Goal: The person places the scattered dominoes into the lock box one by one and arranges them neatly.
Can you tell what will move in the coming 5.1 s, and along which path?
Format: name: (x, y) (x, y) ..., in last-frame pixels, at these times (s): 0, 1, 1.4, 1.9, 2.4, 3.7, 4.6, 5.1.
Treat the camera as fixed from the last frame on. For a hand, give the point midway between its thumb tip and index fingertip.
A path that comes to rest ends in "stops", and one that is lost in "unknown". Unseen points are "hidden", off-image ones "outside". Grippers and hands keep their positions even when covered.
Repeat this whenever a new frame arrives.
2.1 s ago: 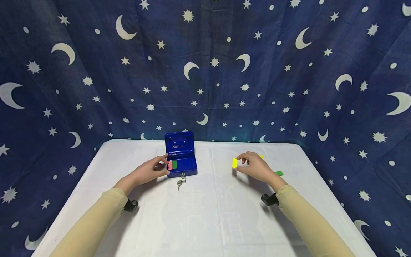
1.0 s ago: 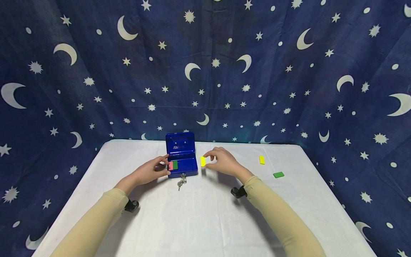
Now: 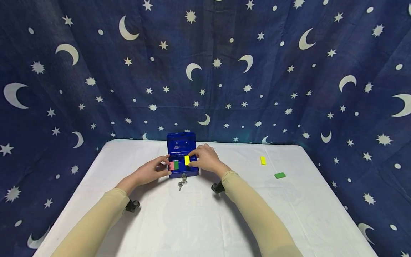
right hand: (189, 162) (184, 165) (183, 165) (182, 166) (182, 166) (191, 157) (212, 157) (245, 159)

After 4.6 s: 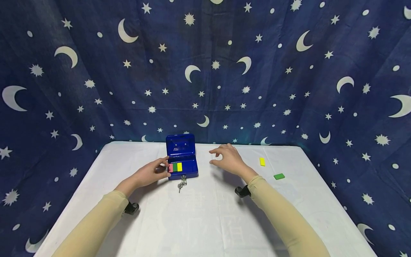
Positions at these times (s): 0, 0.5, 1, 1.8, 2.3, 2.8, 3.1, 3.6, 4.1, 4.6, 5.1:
right hand: (211, 158) (244, 160) (268, 167) (282, 176) (284, 180) (282, 179) (280, 177) (281, 177) (281, 177) (281, 178) (276, 174)

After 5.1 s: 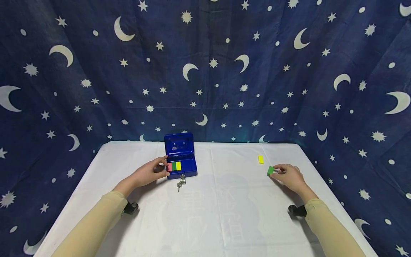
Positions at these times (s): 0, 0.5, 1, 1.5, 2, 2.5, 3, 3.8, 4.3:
green domino: (270, 171) (256, 164) (241, 160) (228, 158) (217, 158) (208, 159) (198, 159) (187, 161) (184, 164)
right hand: (274, 172) (260, 165) (244, 161) (231, 159) (219, 159) (210, 159) (201, 159) (188, 162) (186, 164)

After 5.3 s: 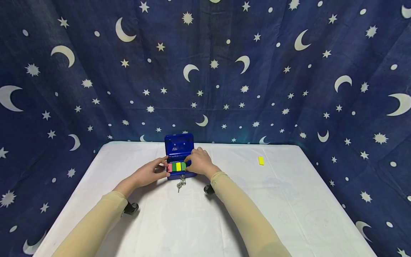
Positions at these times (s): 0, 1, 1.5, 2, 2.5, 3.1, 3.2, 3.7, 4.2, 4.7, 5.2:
right hand: (186, 167) (185, 167) (184, 164) (191, 157) (217, 152) (241, 156) (244, 157) (260, 160) (265, 161) stops

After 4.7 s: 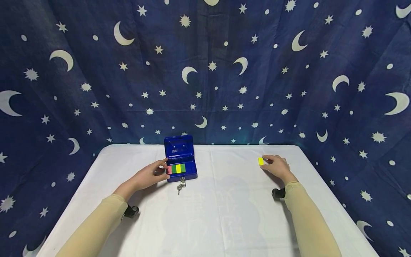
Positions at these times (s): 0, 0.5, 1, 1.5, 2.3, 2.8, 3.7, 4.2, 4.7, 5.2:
yellow domino: (261, 161) (261, 162) (261, 163) (261, 163) (261, 162) (260, 162) (245, 158) (229, 156) (216, 157) (204, 159)
right hand: (265, 162) (264, 163) (265, 164) (265, 164) (265, 164) (264, 164) (248, 158) (231, 157) (219, 158) (206, 159)

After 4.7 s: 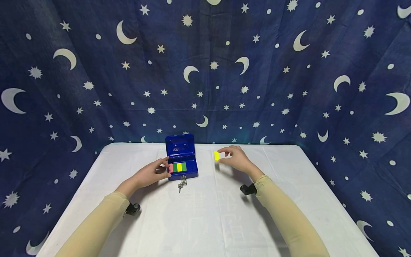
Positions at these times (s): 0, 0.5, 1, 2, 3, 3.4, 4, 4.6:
yellow domino: (217, 156) (205, 158) (197, 159) (189, 164) (189, 166) (188, 167) (188, 166) hidden
right hand: (219, 157) (207, 158) (199, 160) (191, 165) stops

